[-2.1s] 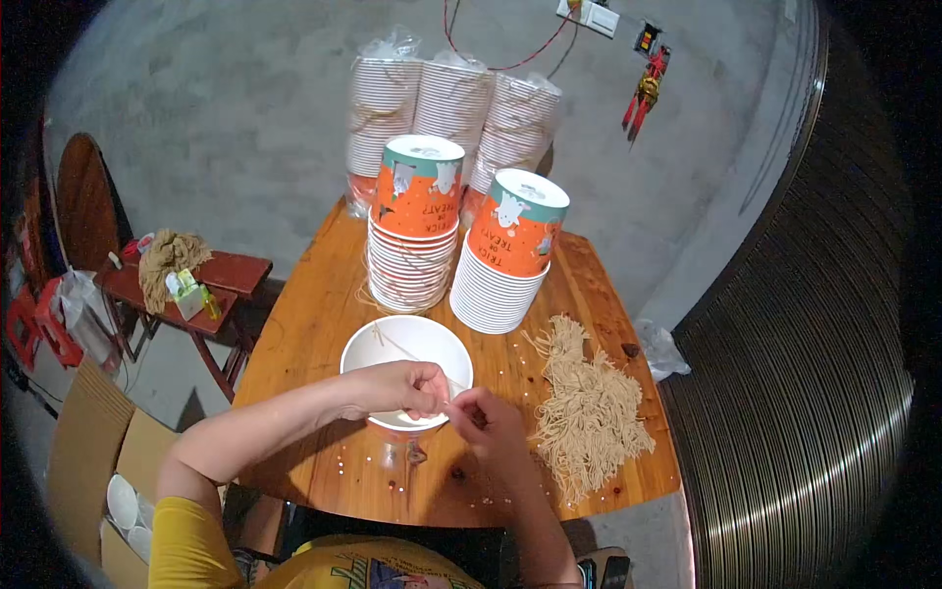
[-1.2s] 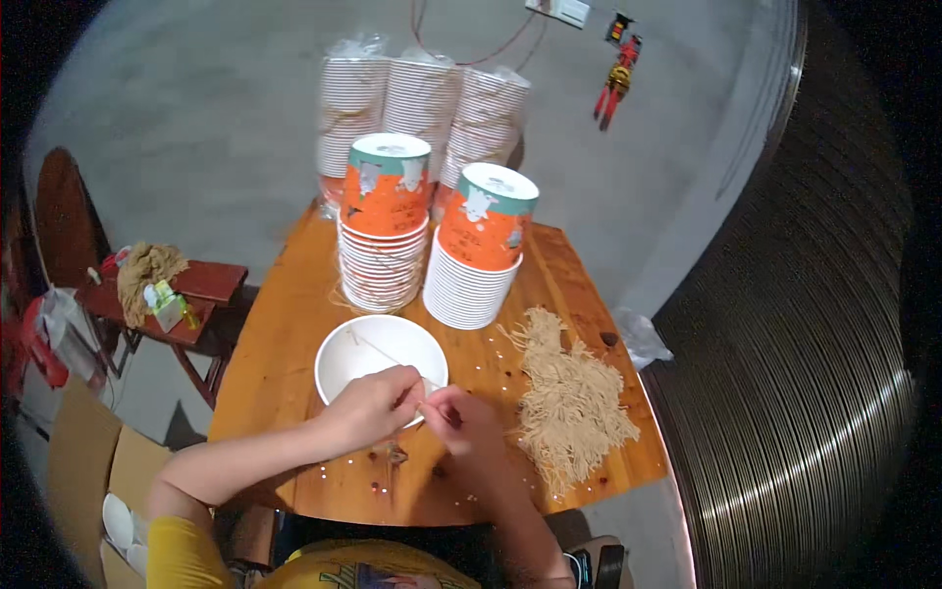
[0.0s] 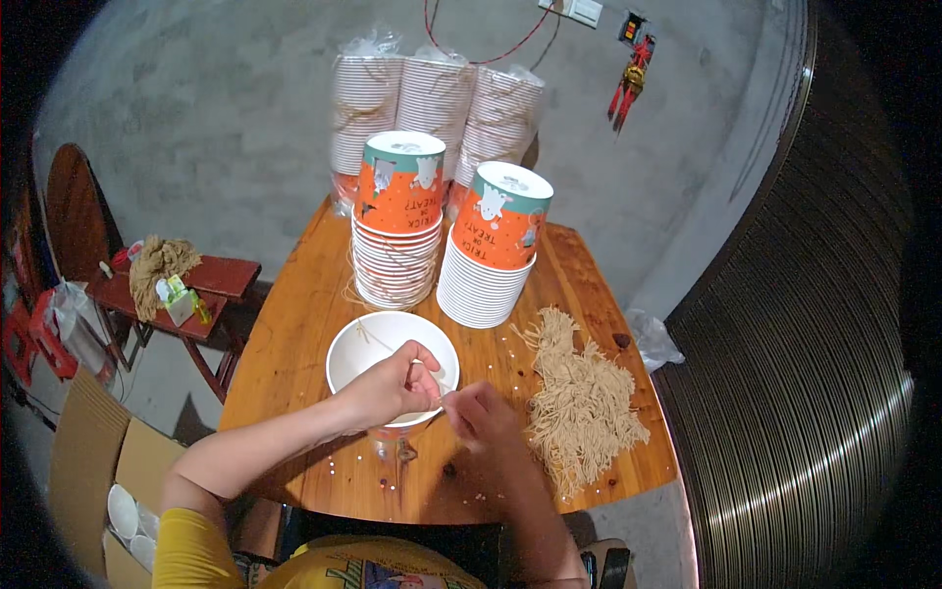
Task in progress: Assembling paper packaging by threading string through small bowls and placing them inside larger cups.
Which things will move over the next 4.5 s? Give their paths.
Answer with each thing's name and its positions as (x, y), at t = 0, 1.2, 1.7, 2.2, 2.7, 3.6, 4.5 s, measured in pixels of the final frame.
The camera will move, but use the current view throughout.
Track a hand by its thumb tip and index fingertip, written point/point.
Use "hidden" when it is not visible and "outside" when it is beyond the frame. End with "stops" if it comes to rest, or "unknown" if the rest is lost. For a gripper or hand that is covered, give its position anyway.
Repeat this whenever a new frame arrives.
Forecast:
piece of tan twine: (391, 349) (388, 354) (388, 353) (392, 358) (394, 357) (390, 352) (366, 350)
left hand: (436, 401)/(433, 374) (436, 404)/(436, 374) (437, 404)/(437, 374) (433, 405)/(431, 394) (423, 400)/(420, 398) (418, 401)/(416, 394) (413, 438)/(418, 416)
right hand: (450, 411)/(451, 399) (451, 402)/(450, 400) (456, 396)/(451, 398) (451, 398)/(450, 400) (453, 407)/(455, 411) (448, 420)/(453, 413) (432, 428)/(425, 412)

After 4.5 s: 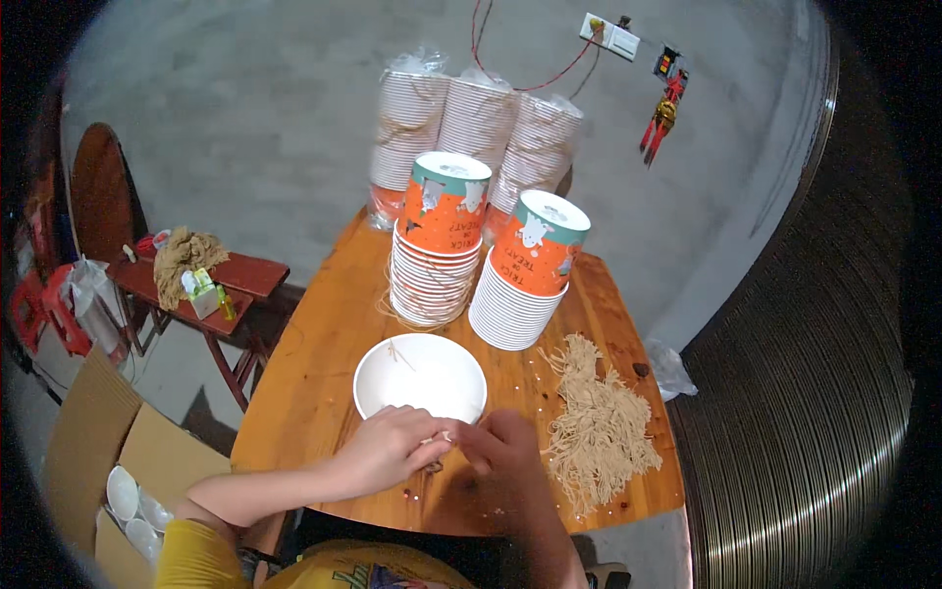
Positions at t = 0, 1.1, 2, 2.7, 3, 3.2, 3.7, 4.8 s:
orange Halloween paper bucket: (419, 387) (428, 419) (404, 256) (447, 185) (451, 201) (445, 210) (388, 233) (380, 245)
orange Halloween paper bucket: (540, 243) (540, 243) (540, 243) (540, 243) (540, 243) (540, 243) (540, 243) (535, 276)
stack of paper buckets with twine handles: (433, 281) (433, 281) (433, 281) (433, 281) (433, 281) (427, 284) (380, 320) (377, 339)
stack of white-rimmed paper buckets: (514, 308) (514, 308) (514, 308) (514, 308) (514, 308) (514, 308) (514, 308) (510, 348)
piece of tan twine: (408, 364) (440, 393) hidden hidden hidden hidden hidden hidden
left hand: (447, 450)/(453, 430) (432, 491)/(426, 477) (365, 188)/(385, 178) (384, 209)/(392, 212) (395, 209)/(405, 216) (394, 211)/(410, 227) (325, 246)/(346, 246) (486, 311)/(471, 288)
right hand: (464, 442)/(459, 427) (435, 425)/(446, 426) (497, 291)/(473, 282) (481, 221)/(479, 232) (479, 248)/(468, 264) (452, 267)/(477, 263) (406, 328)/(435, 301) (553, 331)/(574, 306)

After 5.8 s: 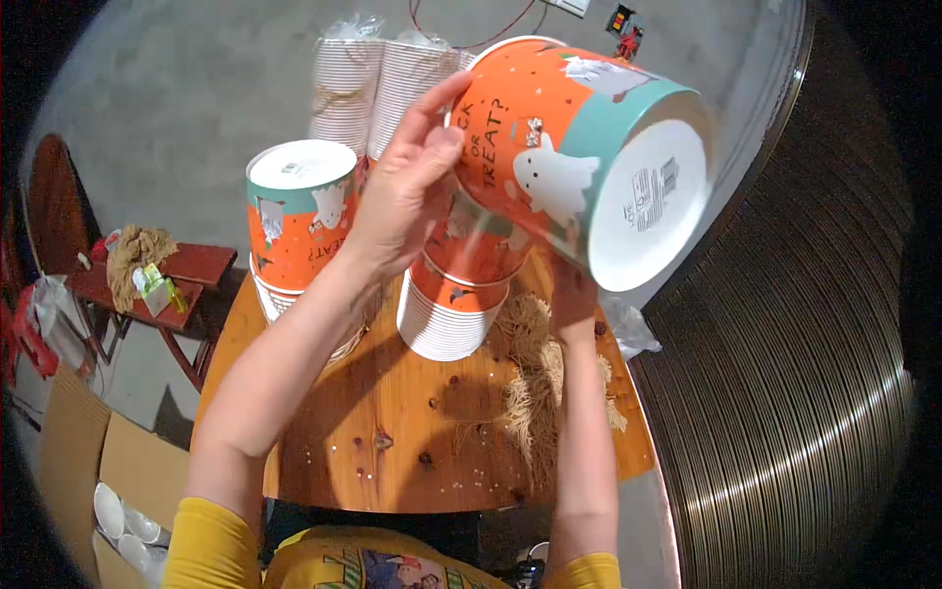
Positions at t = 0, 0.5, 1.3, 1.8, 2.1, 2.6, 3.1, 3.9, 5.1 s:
orange Halloween paper bucket: (577, 159) (439, 352) (393, 369) (392, 366) (395, 366) (398, 367) stops
piece of tan twine: hidden hidden hidden (445, 420) (432, 434) (426, 438) (411, 454) (417, 409) (429, 389)
left hand: (455, 129)/(462, 89) (380, 388)/(416, 359) (379, 434)/(410, 405) (385, 431)/(398, 411) (405, 455)/(414, 435) (405, 462)/(405, 448) (389, 462)/(391, 456) (383, 425)/(400, 409) (419, 393)/(412, 388)
right hand: (548, 257)/(562, 225) (457, 418)/(462, 398) (299, 557)/(297, 540) (441, 427)/(446, 417) (424, 436)/(440, 418) (413, 441)/(427, 426) (400, 459)/(394, 455) (398, 422)/(397, 425) (423, 405)/(433, 397)

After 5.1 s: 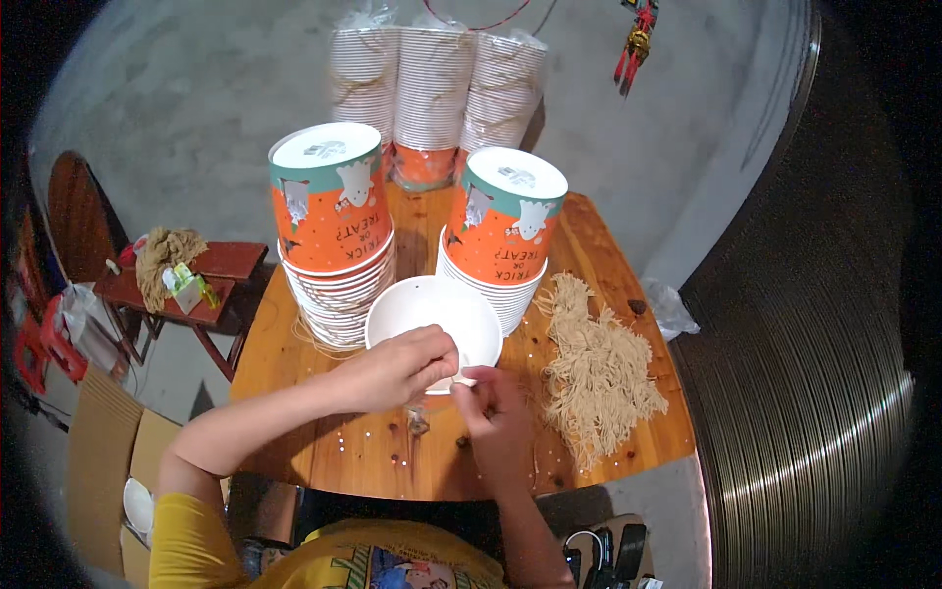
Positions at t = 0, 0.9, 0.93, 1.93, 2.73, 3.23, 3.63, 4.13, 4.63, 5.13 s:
left hand: (453, 373)/(445, 369) (464, 375)/(469, 370) (467, 375)/(472, 372) (481, 382)/(484, 382) (459, 377)/(473, 368) (461, 375)/(471, 362) (452, 379)/(471, 368) (465, 379)/(474, 364) (458, 383)/(461, 378) (447, 382)/(455, 372)
right hand: (458, 386)/(468, 378) (471, 378)/(473, 367) (474, 371)/(475, 361) (475, 399)/(485, 398) (471, 403)/(469, 388) (477, 384)/(483, 381) (477, 380)/(482, 381) (477, 380)/(481, 379) (476, 386)/(481, 385) (468, 395)/(474, 391)

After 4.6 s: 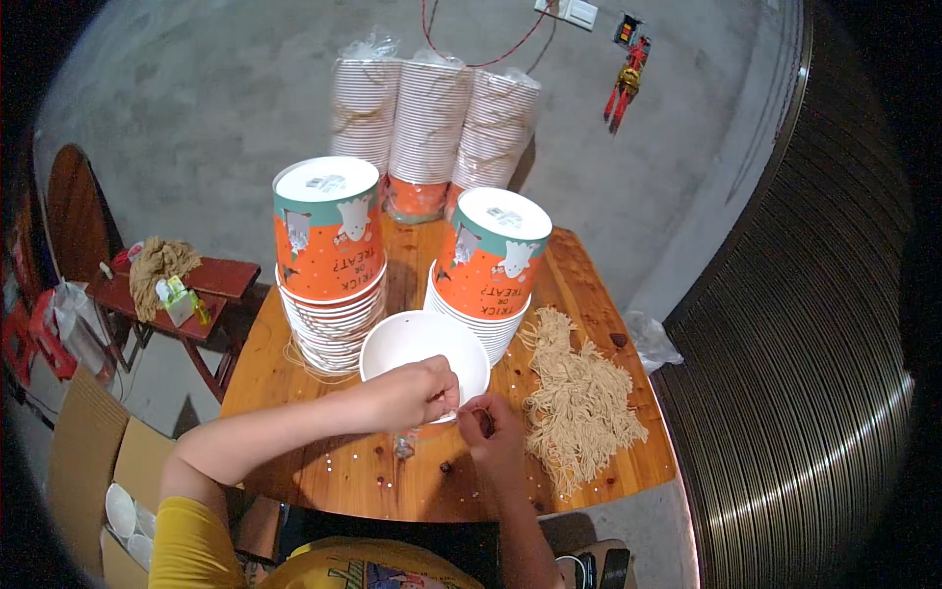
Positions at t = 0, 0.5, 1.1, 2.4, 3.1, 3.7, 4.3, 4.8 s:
left hand: (444, 410)/(446, 406) (434, 408)/(442, 399) (444, 417)/(439, 412) (443, 415)/(439, 409) (452, 413)/(462, 391) (455, 414)/(457, 393) (452, 418)/(462, 401) (448, 416)/(447, 411)

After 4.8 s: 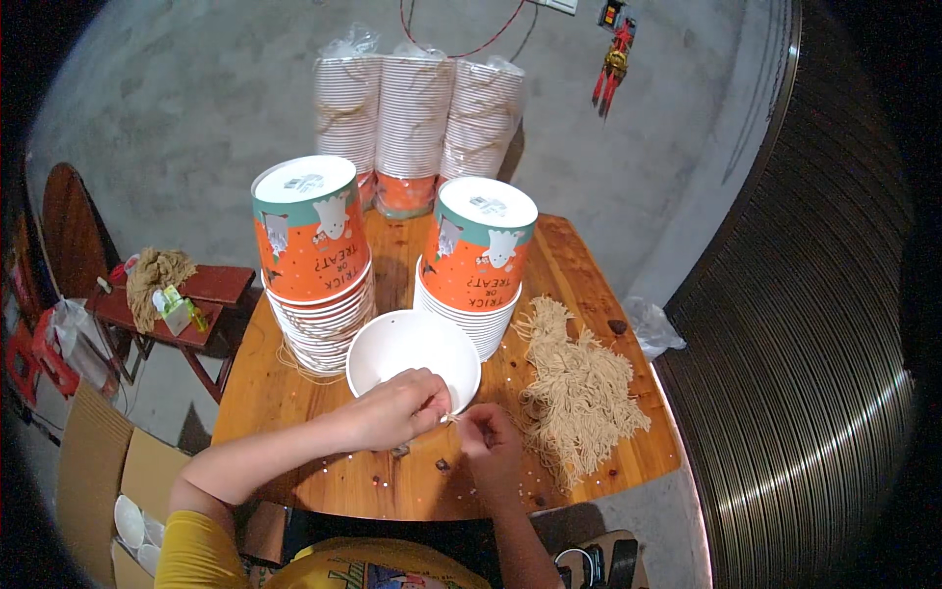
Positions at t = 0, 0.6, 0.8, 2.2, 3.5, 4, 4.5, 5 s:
orange Halloween paper bucket: (412, 367) (413, 367) (415, 367) (424, 373) (432, 385) (428, 385) (433, 390) (436, 372)
piece of tan twine: (452, 418) (455, 421) (454, 417) (458, 427) (476, 413) (463, 403) (456, 403) (457, 379)
left hand: (439, 414)/(439, 408) (444, 413)/(440, 409) (445, 411)/(441, 408) (443, 409)/(440, 401) (431, 441)/(437, 429) (440, 458)/(451, 434) (434, 467)/(437, 452) (394, 430)/(407, 421)
right hand: (459, 423)/(463, 419) (454, 424)/(464, 415) (456, 424)/(466, 420) (464, 443)/(463, 437) (509, 365)/(505, 359) (489, 357)/(482, 349) (473, 350)/(467, 345) (494, 352)/(483, 345)

